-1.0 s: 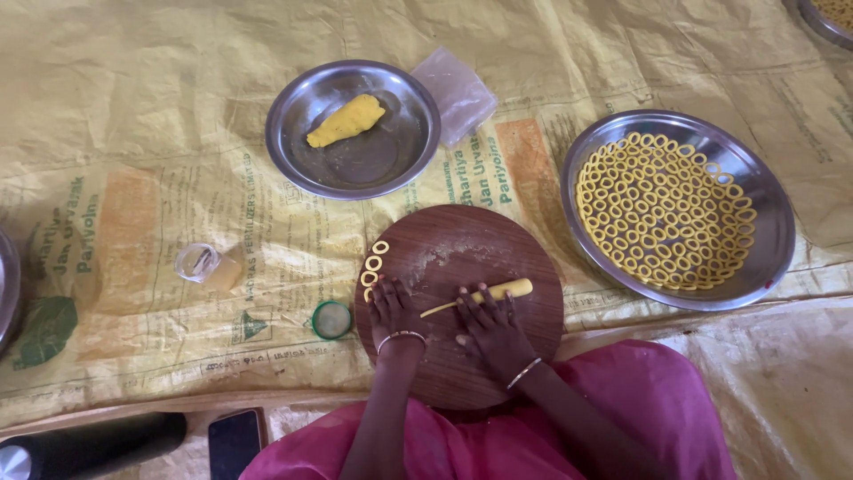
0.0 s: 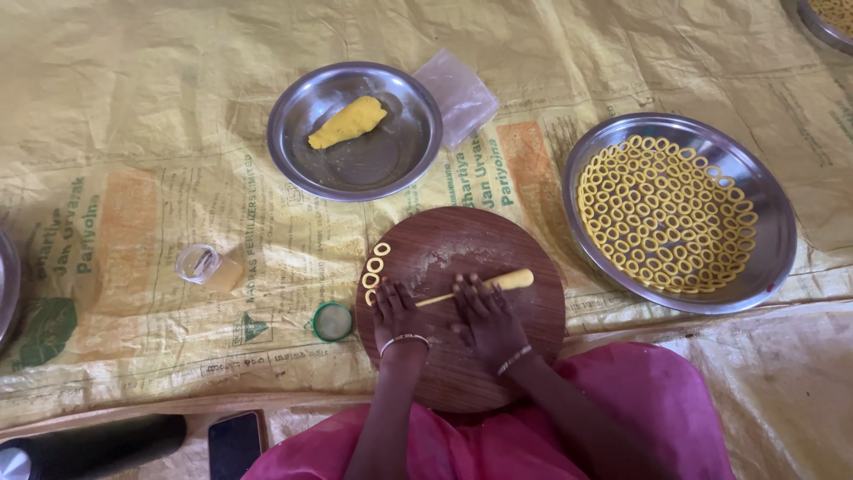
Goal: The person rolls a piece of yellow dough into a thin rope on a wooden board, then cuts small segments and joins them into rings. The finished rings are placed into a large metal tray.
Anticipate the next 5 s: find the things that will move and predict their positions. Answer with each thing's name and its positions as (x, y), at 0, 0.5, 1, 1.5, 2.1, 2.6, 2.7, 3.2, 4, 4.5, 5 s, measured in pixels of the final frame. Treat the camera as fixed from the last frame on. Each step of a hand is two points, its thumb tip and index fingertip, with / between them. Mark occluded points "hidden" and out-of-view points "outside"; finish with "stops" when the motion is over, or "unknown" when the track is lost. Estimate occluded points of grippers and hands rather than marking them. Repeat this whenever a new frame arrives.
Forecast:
tapered yellow dough rope: (496, 284) (499, 289) (502, 281) (502, 279) (508, 282) (506, 282) (506, 282) (509, 282) stops
small yellow dough ring: hidden hidden hidden hidden hidden (459, 303) (461, 300) (460, 301) (459, 302) (451, 293) (444, 284)
left hand: (425, 320)/(393, 278) (412, 313)/(393, 278) (420, 320)/(410, 290) (417, 298)/(416, 285) (436, 291)/(441, 294) (449, 293)/(445, 293) (451, 293)/(449, 292) (455, 297)/(456, 293) (459, 296)/(457, 293) (456, 299)/(450, 285) (445, 281)/(437, 274)
right hand: (452, 326)/(458, 285) (456, 339)/(464, 295) (464, 317)/(467, 281) (476, 307)/(461, 285) (458, 304)/(455, 286) (472, 312)/(469, 302) (476, 299)/(473, 291) (472, 299)/(471, 287) (480, 295)/(472, 279) (474, 304)/(468, 284) (470, 308)/(468, 287)

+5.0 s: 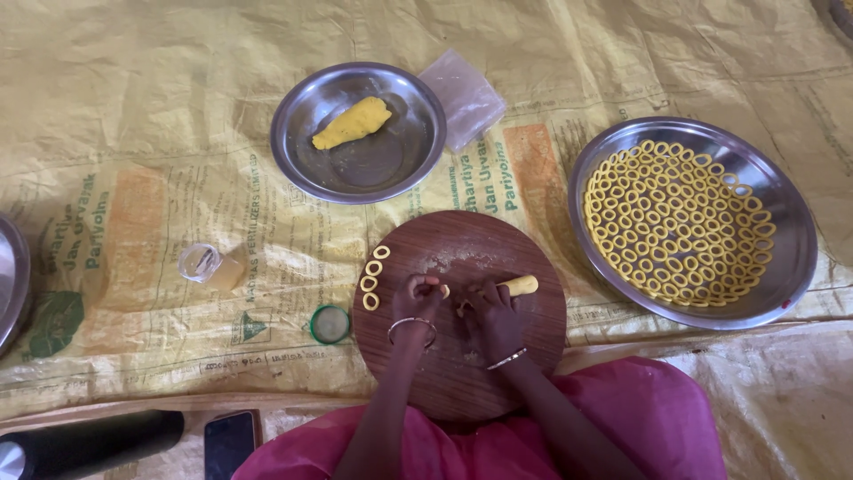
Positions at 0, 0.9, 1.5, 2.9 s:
right hand: (468, 316)/(467, 294) (464, 299)/(462, 286) (466, 296)/(463, 284) (475, 290)/(466, 282)

